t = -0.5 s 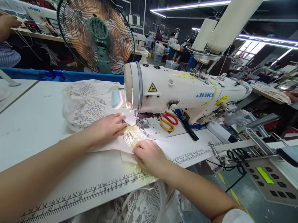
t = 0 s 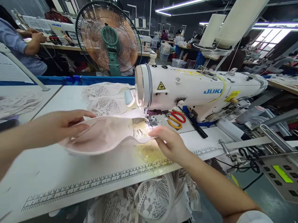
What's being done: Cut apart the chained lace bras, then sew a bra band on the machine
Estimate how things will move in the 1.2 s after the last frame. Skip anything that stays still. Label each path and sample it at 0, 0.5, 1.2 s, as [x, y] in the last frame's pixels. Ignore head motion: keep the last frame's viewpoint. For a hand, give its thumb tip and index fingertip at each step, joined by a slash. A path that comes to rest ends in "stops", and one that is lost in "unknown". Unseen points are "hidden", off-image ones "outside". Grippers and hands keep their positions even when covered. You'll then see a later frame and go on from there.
white lace bra: [107, 131] [113, 135] [113, 128]
right hand: [157, 137]/[149, 137] [148, 134]/[148, 129] [131, 160]/[124, 151]

